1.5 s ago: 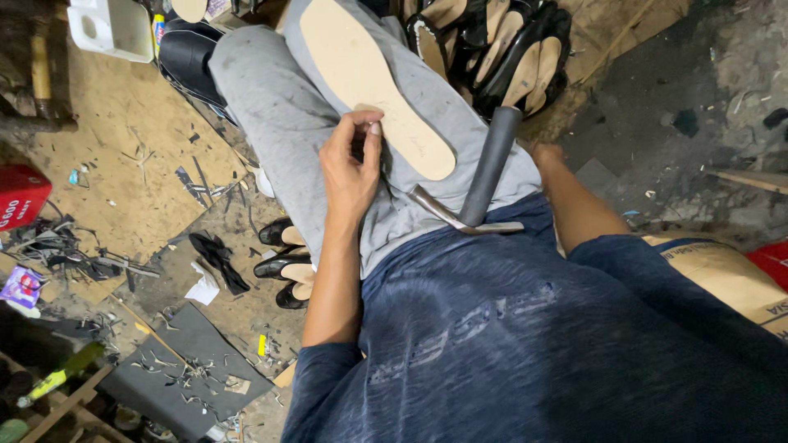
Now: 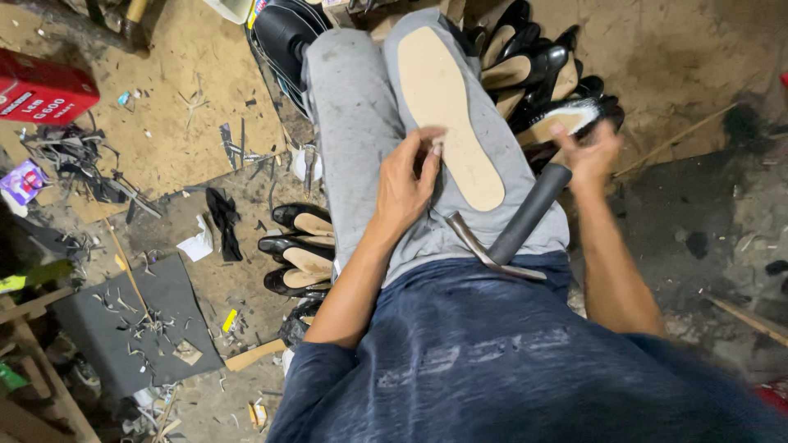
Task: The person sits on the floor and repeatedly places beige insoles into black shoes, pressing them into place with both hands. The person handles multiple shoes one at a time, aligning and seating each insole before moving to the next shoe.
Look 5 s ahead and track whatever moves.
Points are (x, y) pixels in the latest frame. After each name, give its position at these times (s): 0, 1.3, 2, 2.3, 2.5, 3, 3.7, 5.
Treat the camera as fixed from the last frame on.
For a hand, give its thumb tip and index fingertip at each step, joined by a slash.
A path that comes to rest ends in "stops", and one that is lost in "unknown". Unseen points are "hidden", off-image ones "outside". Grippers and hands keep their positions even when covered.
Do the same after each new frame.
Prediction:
beige insole: (448, 117) (471, 116) (460, 165) (437, 180) (433, 179) (434, 181) (432, 183) (343, 117)
black patent shoe: (564, 123) (391, 155) (377, 174) (351, 188) (340, 188) (341, 190) (344, 186) (294, 160)
left hand: (434, 148)/(437, 132) (408, 135)/(394, 109) (374, 103)/(399, 61) (425, 134)/(416, 85) (420, 130)/(414, 91) (417, 131)/(414, 94) (413, 128)/(413, 99) (297, 53)/(275, 23)
right hand: (549, 125)/(581, 119) (456, 122)/(462, 70) (473, 178)/(471, 174) (455, 185)/(450, 187) (452, 182)/(449, 185) (453, 184)/(448, 186) (449, 185)/(445, 186) (384, 198)/(397, 152)

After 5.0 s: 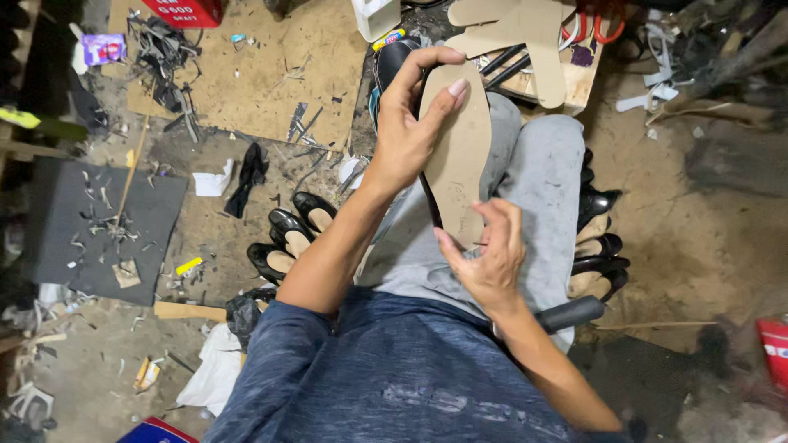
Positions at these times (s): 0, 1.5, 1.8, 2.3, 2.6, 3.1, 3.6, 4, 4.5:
beige insole: (457, 150) (441, 142) (441, 144) (445, 144) (495, 180) (515, 203) (515, 201) (513, 190) (503, 199)
black patent shoe: (446, 154) (445, 144) (445, 147) (449, 146) (495, 178) (511, 198) (521, 203) (500, 204) (481, 204)
left hand: (462, 86)/(460, 57) (412, 72)/(412, 66) (413, 74)/(412, 68) (422, 73)/(421, 59) (509, 125)/(513, 98) (545, 162)/(552, 137) (528, 186)/(550, 160) (520, 203)/(539, 162) (530, 218)/(531, 199)
right hand: (438, 232)/(478, 201) (457, 228)/(472, 207) (456, 232)/(470, 212) (460, 236)/(475, 219) (473, 246)/(501, 218) (476, 259)/(529, 197) (477, 254)/(528, 198) (513, 242)/(536, 185) (483, 179)/(483, 179)

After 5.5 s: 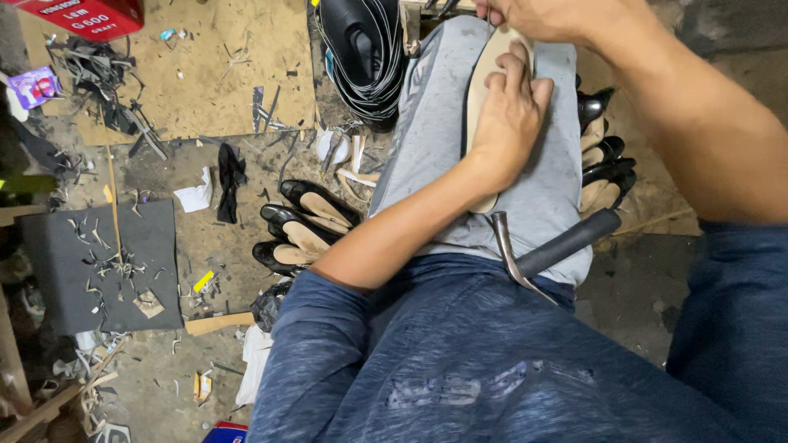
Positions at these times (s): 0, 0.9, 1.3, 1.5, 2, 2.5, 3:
black patent shoe: (472, 121) (491, 126) (499, 129) stops
thin marking pen: hidden hidden (551, 19) (563, 57) (513, 173) (492, 224) (477, 230)
left hand: (521, 105)/(521, 76) (507, 107)/(529, 74) (502, 109)/(530, 72) (497, 109)/(523, 74) (504, 107)/(523, 74) (490, 118)/(522, 75) (493, 117)/(526, 75)

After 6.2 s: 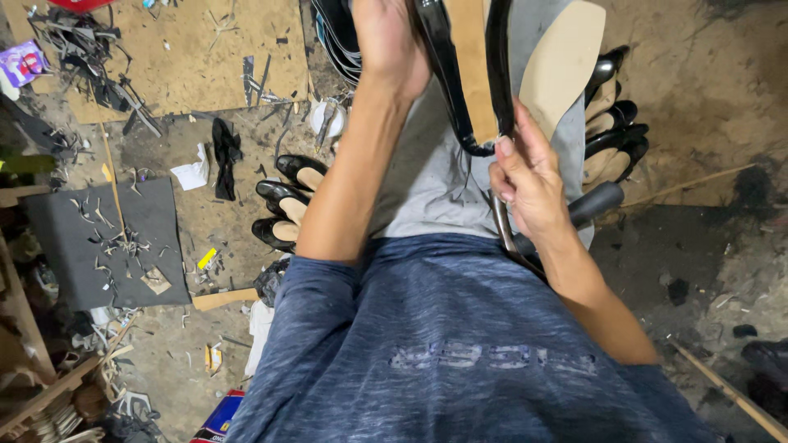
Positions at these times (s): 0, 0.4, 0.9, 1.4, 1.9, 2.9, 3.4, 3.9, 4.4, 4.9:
beige insole: (554, 80) (554, 80) (554, 80) (547, 96) (553, 95) (514, 85) (514, 85) (514, 85) (579, 101) (564, 102)
black patent shoe: (468, 55) (481, 44) (379, 63) (279, 240) (295, 242) (289, 236) stops
black patent shoe: (603, 69) (603, 69) (603, 69) (603, 69) (603, 69) (573, 73) (587, 70) (655, 68) (521, 80) (478, 111)
left hand: outside outside (373, 49)/(370, 26) (263, 215)/(229, 240) (289, 221)/(260, 236) (293, 144)/(267, 127) (394, 34)/outside (437, 48)/outside (545, 67)/outside (488, 62)/(484, 32)
right hand: (502, 142)/(510, 95) (494, 150)/(501, 105) (482, 151)/(477, 114) (545, 116)/(537, 107) (541, 121)/(535, 111) (570, 58)/(570, 52) (538, 70)/(547, 64) (677, 112)/(682, 95) (555, 99)/(610, 31) (529, 118)/(567, 61)

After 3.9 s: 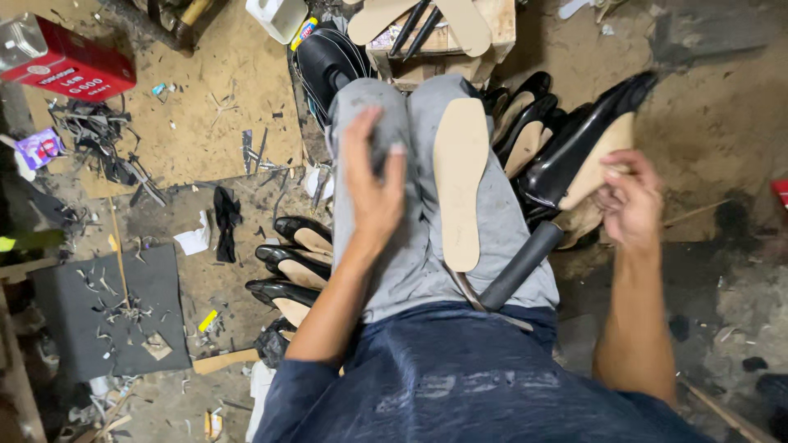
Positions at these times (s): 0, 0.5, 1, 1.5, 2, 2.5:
beige insole: (459, 182) (513, 190) (502, 190) (511, 206) (450, 239) (440, 246)
black patent shoe: (586, 145) (454, 193) (430, 205) (441, 212) (423, 219) (418, 223)
left hand: (396, 151)/(374, 113) (471, 180)/(449, 125) (435, 165)/(430, 141) (426, 148)/(450, 129) (421, 176)/(439, 137) (440, 185)/(441, 153)
right hand: (611, 179)/(612, 166) (501, 180)/(536, 128) (482, 195)/(507, 149) (532, 211)/(507, 196) (467, 251)/(471, 239) (467, 254)/(469, 240)

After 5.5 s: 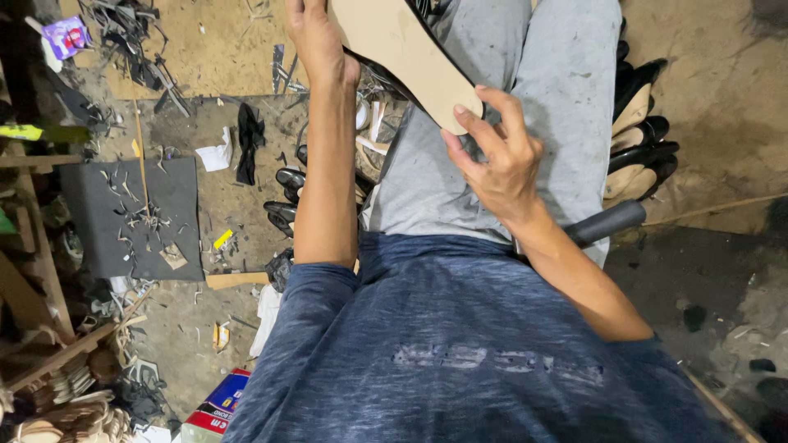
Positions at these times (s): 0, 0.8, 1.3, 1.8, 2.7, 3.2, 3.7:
beige insole: (404, 52) (409, 33) (535, 106) (530, 100) (524, 83) (525, 80) (523, 112)
black patent shoe: (406, 54) (415, 33) (506, 110) (504, 109) (497, 85) (501, 85) (504, 106)
thin marking pen: hidden hidden hidden hidden (587, 88) (559, 13) hidden
left hand: outside outside (562, 18)/outside (564, 19)/outside (549, 82)/(551, 31) (504, 123)/(561, 28) (548, 124)/(558, 110)
right hand: (449, 135)/(462, 111) (458, 139)/(473, 113) (489, 194)/(529, 117) (488, 187)/(530, 100) (590, 96)/(587, 85) outside (494, 73)/(507, 70)

